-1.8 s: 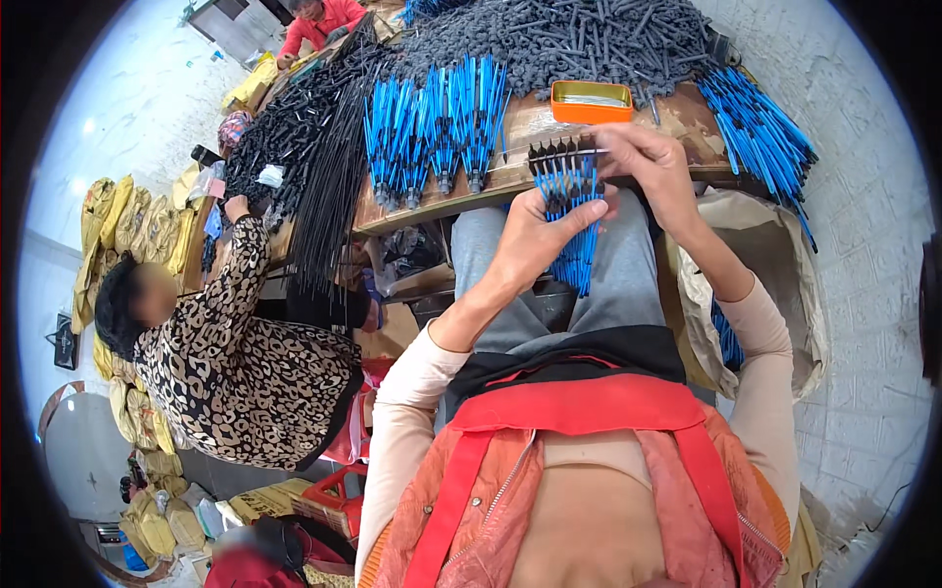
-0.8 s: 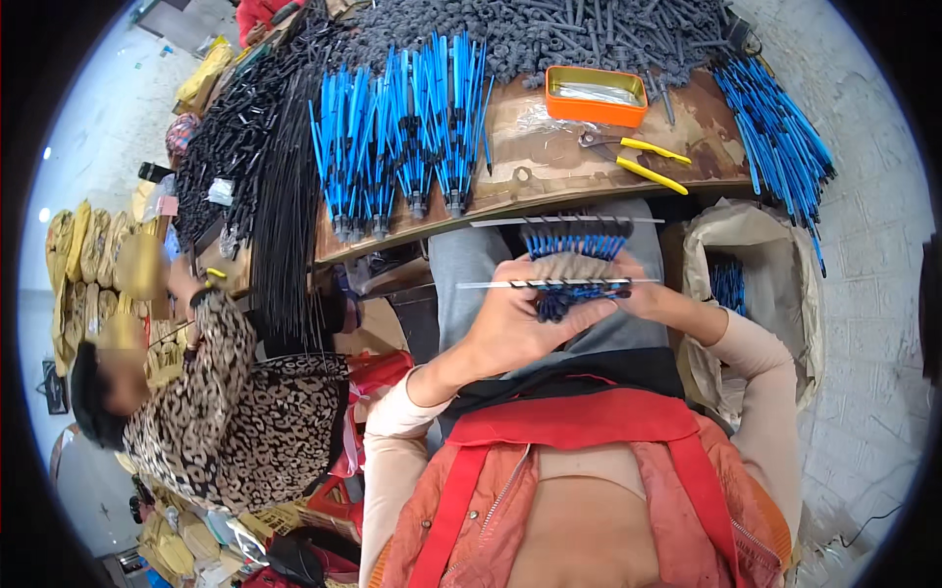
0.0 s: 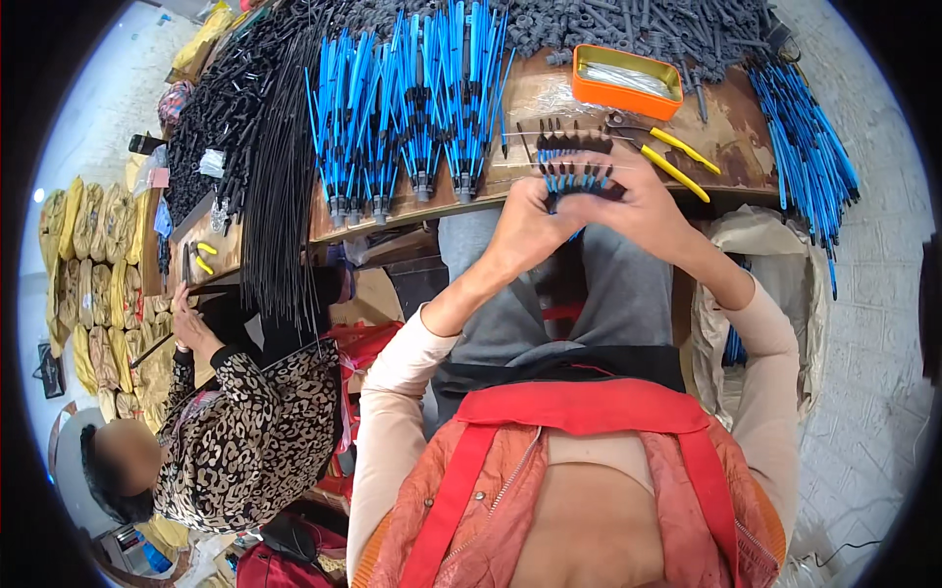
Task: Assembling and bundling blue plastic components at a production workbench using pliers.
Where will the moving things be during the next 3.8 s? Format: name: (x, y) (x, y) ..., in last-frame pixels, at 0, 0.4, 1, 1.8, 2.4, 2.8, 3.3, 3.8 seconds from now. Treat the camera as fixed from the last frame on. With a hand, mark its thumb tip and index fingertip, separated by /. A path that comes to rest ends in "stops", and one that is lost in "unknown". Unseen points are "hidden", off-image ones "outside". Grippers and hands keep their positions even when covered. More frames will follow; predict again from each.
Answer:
bundle of blue and black umbrella ribs: (574, 179) (575, 192) (563, 194) (550, 211) (562, 216) (572, 202) (565, 214) (570, 205)
left hand: (596, 210)/(605, 186) (596, 211)/(598, 185) (561, 218)/(546, 170) (566, 262)/(497, 186) (584, 263)/(516, 170) (590, 234)/(583, 170) (577, 236)/(589, 179) (579, 226)/(593, 181)
right hand: (573, 209)/(558, 171) (576, 196)/(562, 176) (551, 157)/(541, 141) (540, 170)/(528, 150) (556, 180)/(541, 161) (563, 214)/(552, 198) (568, 242)/(557, 229) (640, 78)/(633, 72)

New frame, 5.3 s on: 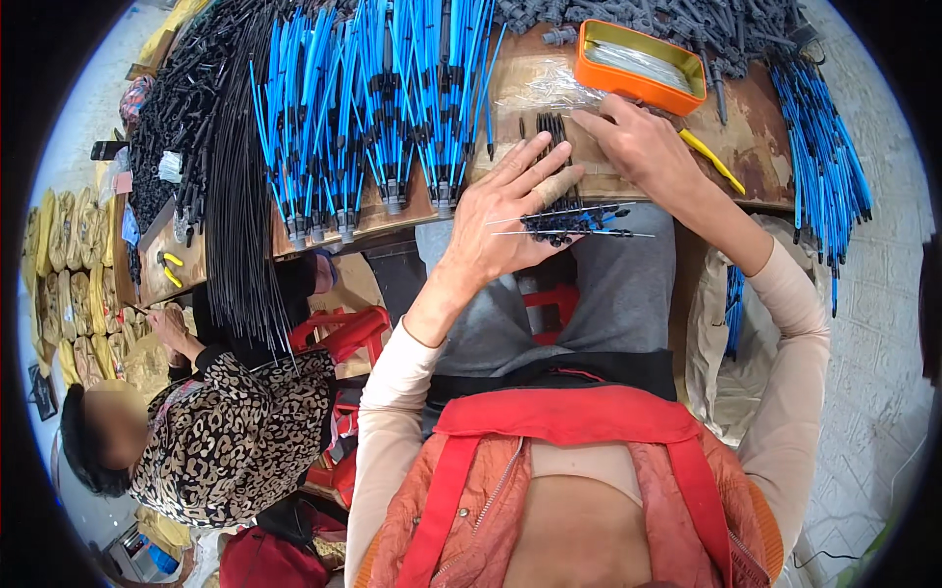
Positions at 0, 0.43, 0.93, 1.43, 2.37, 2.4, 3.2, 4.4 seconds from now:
bundle of blue and black umbrella ribs: (564, 210) (563, 209) (563, 211) (564, 219) (566, 247) (566, 248) (572, 236) (566, 230)
left hand: (567, 232)/(583, 171) (573, 226)/(585, 172) (574, 226)/(585, 173) (567, 231)/(578, 176) (532, 208)/(579, 158) (532, 209)/(578, 158) (549, 228)/(580, 157) (530, 230)/(582, 160)
right hand: (609, 140)/(577, 110) (603, 138)/(576, 113) (604, 139)/(583, 114) (603, 141)/(573, 112) (604, 131)/(572, 112) (605, 132)/(572, 113) (609, 133)/(577, 114) (590, 134)/(557, 109)

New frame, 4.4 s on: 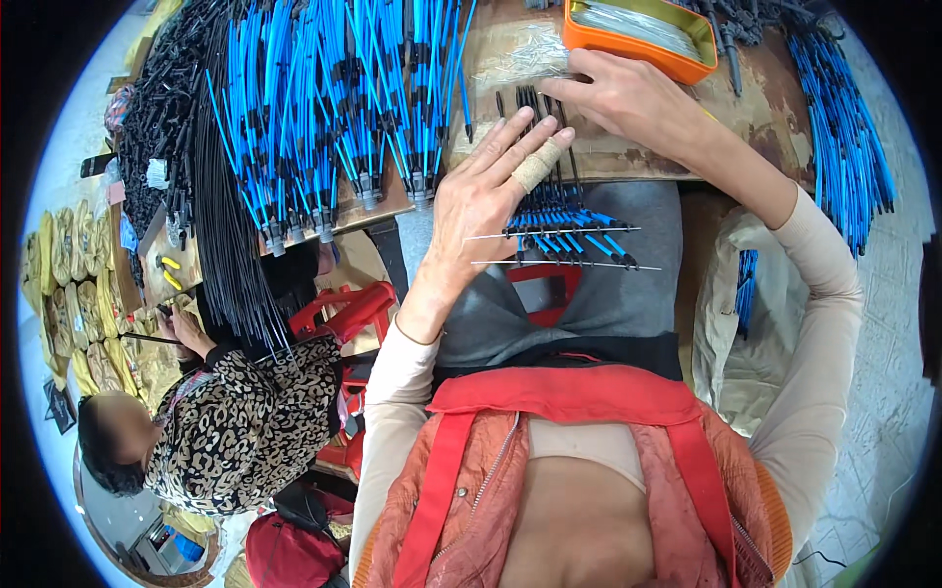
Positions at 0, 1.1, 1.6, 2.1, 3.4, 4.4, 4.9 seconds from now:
bundle of blue and black umbrella ribs: (559, 213) (568, 219) (572, 212) (575, 205) (557, 199) (562, 193) (592, 196)
thin metal wire: (548, 93) (545, 88) (549, 87) (542, 86) (528, 91) hidden hidden
left hand: (521, 212)/(573, 135) (540, 211)/(591, 165) (561, 222)/(594, 166) (542, 226)/(602, 157) (559, 222)/(590, 156) (557, 218)/(571, 151) (598, 257)/(607, 178)
right hand: (584, 104)/(544, 78) (588, 98)/(554, 78) (591, 98)/(555, 79) (577, 107)/(550, 82) (575, 94)/(553, 73) (538, 224)/(541, 159) (556, 260)/(551, 203)

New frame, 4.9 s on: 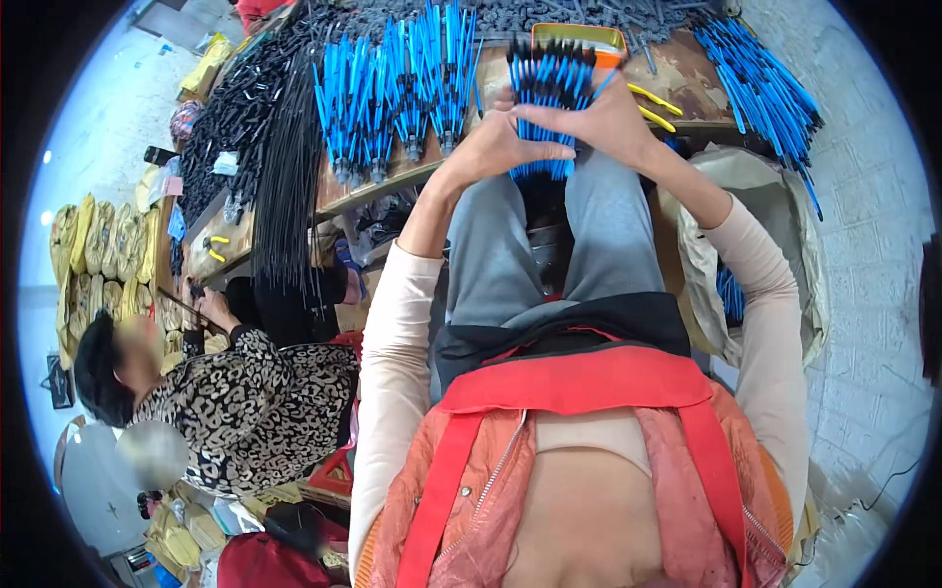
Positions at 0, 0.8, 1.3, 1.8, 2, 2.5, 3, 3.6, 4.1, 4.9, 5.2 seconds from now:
bundle of blue and black umbrella ribs: (548, 106) (534, 213) (534, 213) (535, 205) (540, 208) (539, 206) (542, 206) (551, 205) (543, 209) stops
small grey plastic umbrella hub: hidden hidden hidden hidden hidden hidden hidden (474, 88) (462, 133) (447, 134) (445, 108)
left hand: (570, 165)/(564, 116) (554, 250)/(552, 219) (533, 137)/(479, 71) (481, 133)/(454, 106) (468, 114)/(462, 97) (505, 31)/(501, 17) (512, 30)/(513, 26) (484, 100)/(471, 79) (475, 134)/(466, 113) (455, 132)/(455, 110) (493, 126)/(482, 91)
right hand: (527, 118)/(520, 98) (506, 192)/(507, 183) (506, 193)/(507, 182) (509, 189)/(508, 180) (516, 194)/(514, 187) (516, 191)/(514, 181) (517, 188)/(515, 181) (532, 182)/(527, 172) (519, 190)/(518, 179) (515, 186)/(515, 182) (513, 190)/(512, 185)

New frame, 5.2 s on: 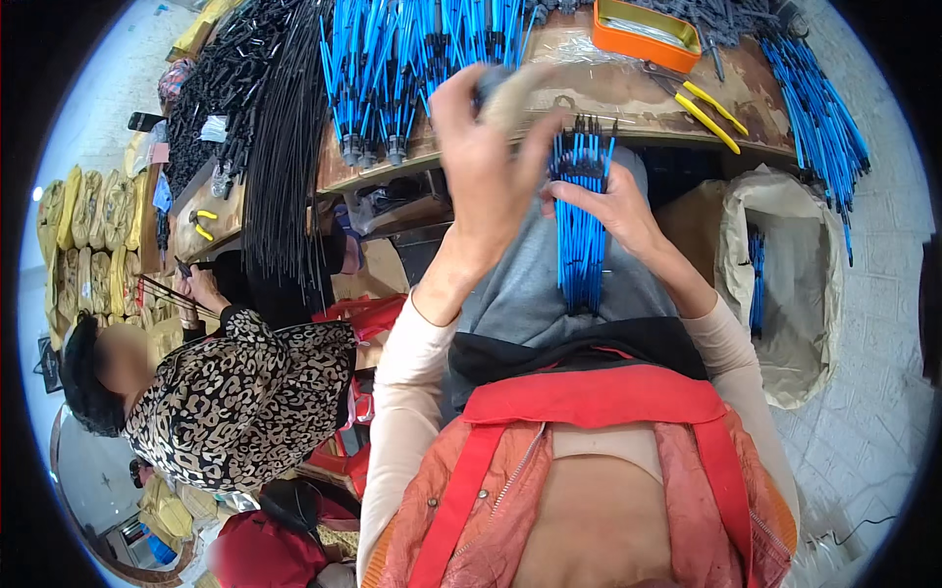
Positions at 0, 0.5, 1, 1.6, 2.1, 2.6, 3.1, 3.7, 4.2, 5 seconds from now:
thin metal wire: (579, 119) (573, 120) (566, 122) (562, 128) (567, 127) (566, 127) (566, 125) (565, 127) (566, 121) (556, 121)
small grey plastic umbrella hub: (493, 85) (477, 121) (514, 118) (514, 119) (519, 121) (530, 122) stops
left hand: (550, 116)/(546, 72) (505, 126)/(489, 84) (506, 122)/(508, 92) (505, 124)/(512, 96) (510, 127)/(512, 97) (516, 131)/(519, 105) (515, 139)/(520, 111) (541, 140)/(518, 109) (539, 133)/(523, 107) (533, 135)/(520, 107)
right hand: (558, 191)/(553, 180) (558, 189)/(552, 183) (556, 194)/(552, 186) (552, 201)/(547, 191) (555, 200)/(550, 190) (556, 198)/(550, 187) (555, 193)/(550, 184) (550, 195)/(547, 185) (554, 193)/(551, 172) (565, 186)/(570, 158)

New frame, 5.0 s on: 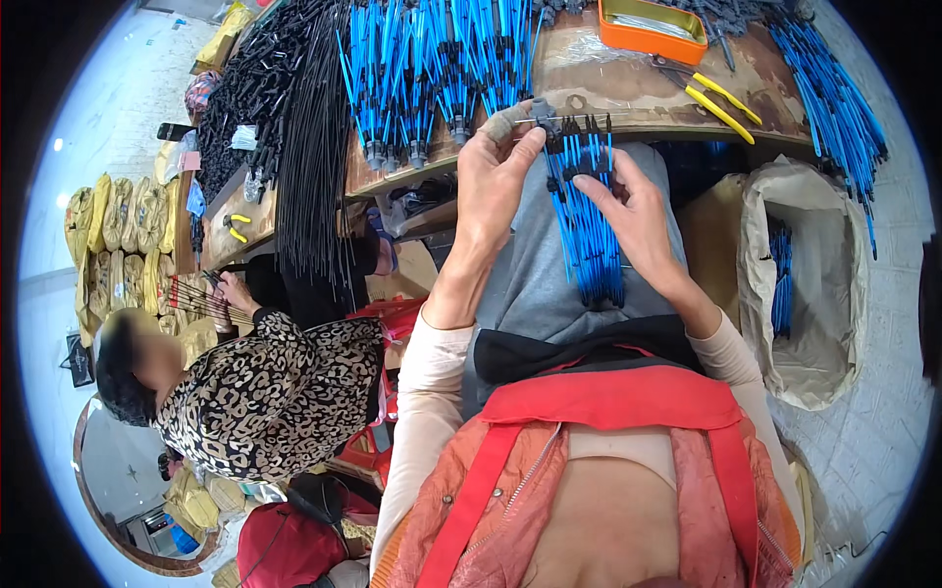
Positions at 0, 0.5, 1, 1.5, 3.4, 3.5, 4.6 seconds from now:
right hand: (580, 184)/(585, 156) (578, 188)/(580, 162) (573, 196)/(579, 158) (572, 201)/(584, 151) (589, 187)/(581, 128) (591, 189)/(582, 131) (580, 186)/(585, 133)

